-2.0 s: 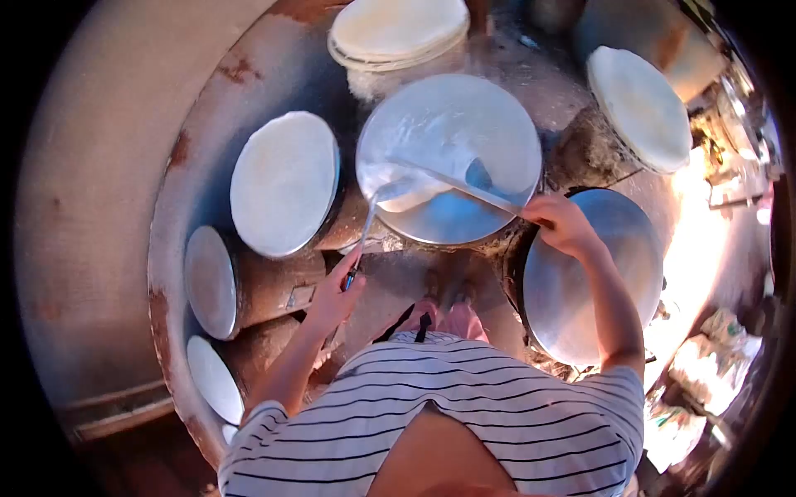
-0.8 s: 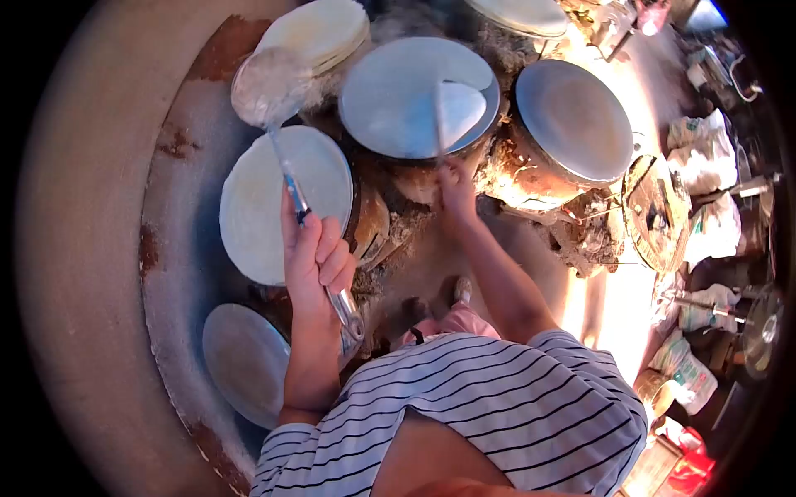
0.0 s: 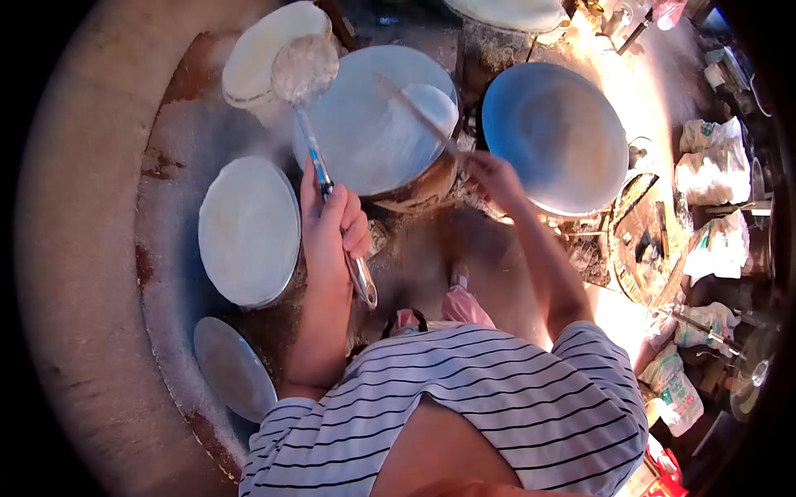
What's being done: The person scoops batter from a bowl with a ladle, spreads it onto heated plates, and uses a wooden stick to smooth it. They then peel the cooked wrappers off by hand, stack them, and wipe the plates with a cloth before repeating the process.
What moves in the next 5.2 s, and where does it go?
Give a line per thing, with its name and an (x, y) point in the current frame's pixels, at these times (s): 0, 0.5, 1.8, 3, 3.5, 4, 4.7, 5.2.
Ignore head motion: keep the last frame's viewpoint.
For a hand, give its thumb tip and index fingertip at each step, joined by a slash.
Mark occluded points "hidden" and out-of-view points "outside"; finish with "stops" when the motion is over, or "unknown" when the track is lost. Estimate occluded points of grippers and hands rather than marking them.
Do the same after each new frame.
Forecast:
metal ladle: (316, 155) (383, 107) (389, 181) (654, 171) (622, 135) (577, 97) (516, 88) (518, 117)
flat wooden stick: (429, 124) (415, 111) (415, 167) (640, 200) (638, 156) (611, 145) (590, 115) (579, 114)
left hand: (341, 187)/(316, 155) (403, 137)/(381, 115) (406, 181)/(408, 196) (643, 173)/(641, 197) (630, 147)/(618, 130) (568, 125)/(570, 102) (511, 130)/(508, 102) (532, 168)/(517, 135)
right hand: (468, 182)/(463, 172) (465, 150)/(447, 130) (449, 202)/(440, 184) (636, 231)/(639, 215) (623, 214)/(634, 194) (601, 204)/(605, 182) (601, 176)/(597, 154) (613, 162)/(605, 151)

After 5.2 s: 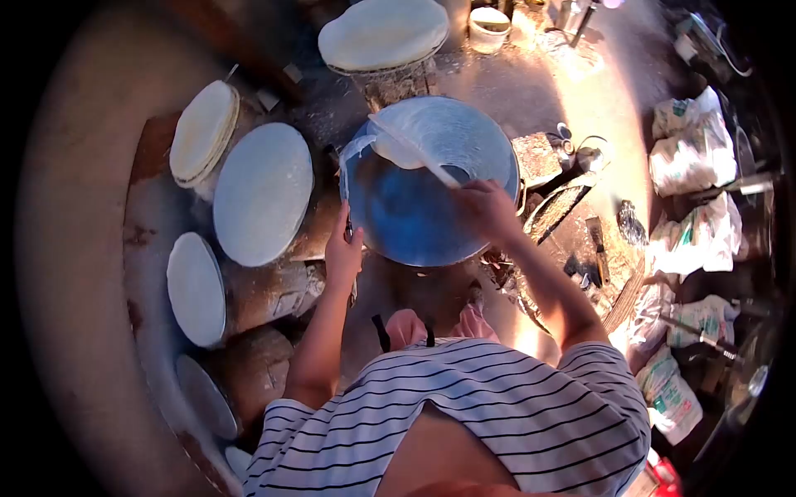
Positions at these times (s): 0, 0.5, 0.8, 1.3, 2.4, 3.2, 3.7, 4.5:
metal ladle: (343, 186) (346, 224) (364, 241) (388, 246) (298, 277) (294, 299) (380, 250) (445, 186)
flat wooden stick: (423, 158) (439, 152) (419, 185) (416, 151) (343, 233) (467, 275) (507, 223) (527, 178)
left hand: (362, 234)/(346, 204) (369, 273)/(348, 245) (383, 296)/(363, 270) (397, 314)/(381, 283) (329, 325)/(301, 289) (322, 350)/(300, 310) (407, 301)/(377, 262) (460, 239)/(437, 201)
right hand: (476, 201)/(463, 190) (501, 172)/(483, 163) (480, 192)/(465, 188) (480, 159)/(462, 156) (366, 279)/(369, 269) (477, 316)/(478, 302) (530, 262)/(526, 250) (554, 231)/(546, 211)

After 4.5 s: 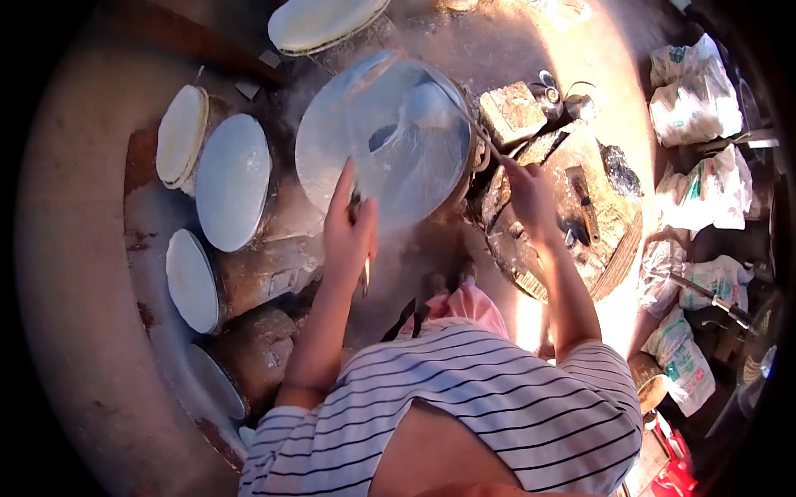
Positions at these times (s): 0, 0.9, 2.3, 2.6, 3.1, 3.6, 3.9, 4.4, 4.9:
metal ladle: (353, 149) (329, 176) (188, 395) (190, 379) (191, 383) (198, 395) (200, 404) (208, 436) (206, 428)
flat wooden stick: (475, 127) (458, 167) (211, 365) (210, 360) (194, 360) (192, 375) (194, 378) (189, 376) (203, 396)
left hand: (374, 202)/(350, 165) (337, 178)/(331, 179) (194, 397)/(199, 404) (194, 382)/(194, 380) (198, 388)/(196, 383) (208, 399)/(202, 395) (209, 407)/(203, 404) (211, 436)/(209, 433) (209, 423)/(211, 427)
right hand: (514, 182)/(503, 161) (496, 211)/(489, 197) (233, 372)/(224, 366) (225, 367)/(216, 359) (220, 370)/(210, 365) (210, 375)/(205, 374) (214, 380)/(208, 378) (202, 369)/(197, 370) (205, 377)/(205, 383)

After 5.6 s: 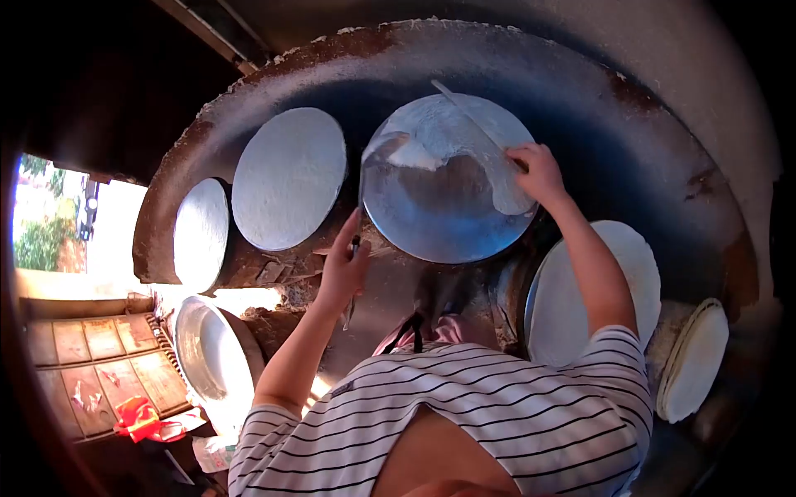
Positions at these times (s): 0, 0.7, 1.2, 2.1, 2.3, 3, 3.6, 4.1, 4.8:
metal ladle: (362, 193) (408, 235) (381, 258) (247, 189) (224, 207) (228, 210) (319, 189) (379, 177) (364, 176)
flat wooden stick: (481, 130) (446, 150) (446, 213) (356, 224) (359, 233) (424, 281) (507, 241) (510, 203) (476, 214)
left hand: (369, 247)/(358, 214) (392, 294)/(391, 256) (372, 312)/(369, 275) (256, 246)/(242, 204) (231, 267)/(218, 227) (230, 274)/(221, 233) (321, 265)/(314, 217) (374, 266)/(370, 212) (354, 252)/(353, 201)
right hand: (522, 171)/(510, 155) (499, 203)/(481, 191) (522, 221)/(502, 210) (374, 271)/(379, 257) (355, 258)/(361, 254) (415, 321)/(423, 311) (509, 281)/(507, 275) (509, 246)/(514, 230) (478, 269)/(481, 250)

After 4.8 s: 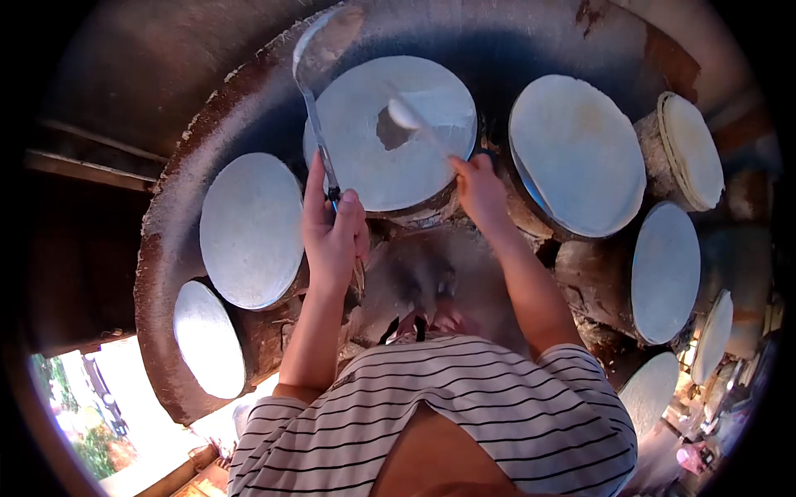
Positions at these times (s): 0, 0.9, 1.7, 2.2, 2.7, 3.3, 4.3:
metal ladle: (318, 137) (321, 165) (357, 199) (250, 462) (276, 434) (270, 410) hidden
flat wooden stick: (429, 134) (442, 135) (452, 160) (367, 294) (267, 326) (213, 285) (277, 276)
round white wrapper: (208, 339) (208, 339) (208, 339) (208, 339) (208, 339) (212, 341) (160, 354)
left hand: (349, 195)/(321, 156) (331, 182)/(324, 162) (357, 215)/(357, 243) (252, 466)/(264, 474) (246, 414)/(246, 408) (199, 384)/(204, 387) (149, 384)/(148, 382)
right hand: (463, 177)/(455, 161) (481, 157)/(471, 144) (478, 215)/(476, 197) (432, 323)/(421, 306) (317, 347)/(305, 332) (251, 298)/(244, 287) (336, 333)/(333, 311)

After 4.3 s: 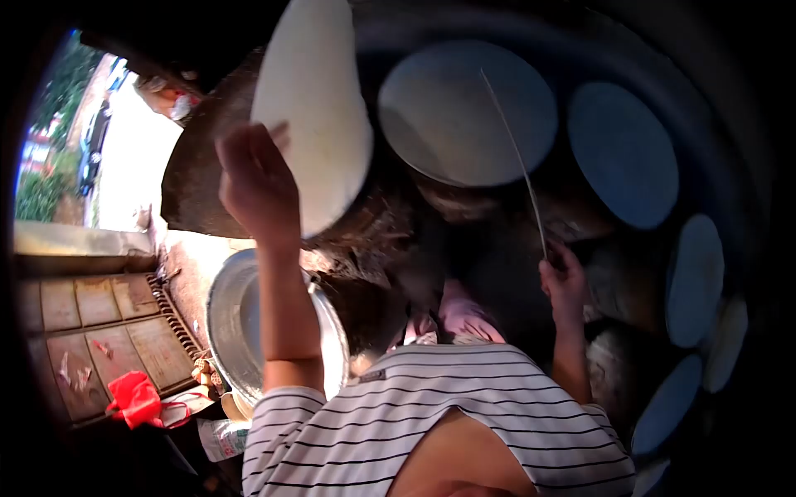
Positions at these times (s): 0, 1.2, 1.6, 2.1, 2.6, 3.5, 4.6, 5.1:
flat wooden stick: (522, 171) (743, 310) (733, 286) (743, 305) (715, 442) outside (658, 305) (595, 149)
round white wrapper: (315, 112) (684, 272) (672, 273) (698, 287) (720, 364) (639, 489) hidden hidden
round white wrapper: (695, 281) hidden hidden (724, 304) (736, 399) (641, 493) hidden hidden
left hand: (260, 129)/(255, 127) (731, 232)/(727, 226) (712, 222)/(714, 215) (749, 264)/(749, 261) unknown
right hand: (539, 266)/(546, 245) (725, 316)/(726, 325) (717, 307)/(717, 311) (727, 316)/(728, 318) (710, 429)/(705, 441) outside (651, 349)/(659, 337) (625, 207)/(626, 194)

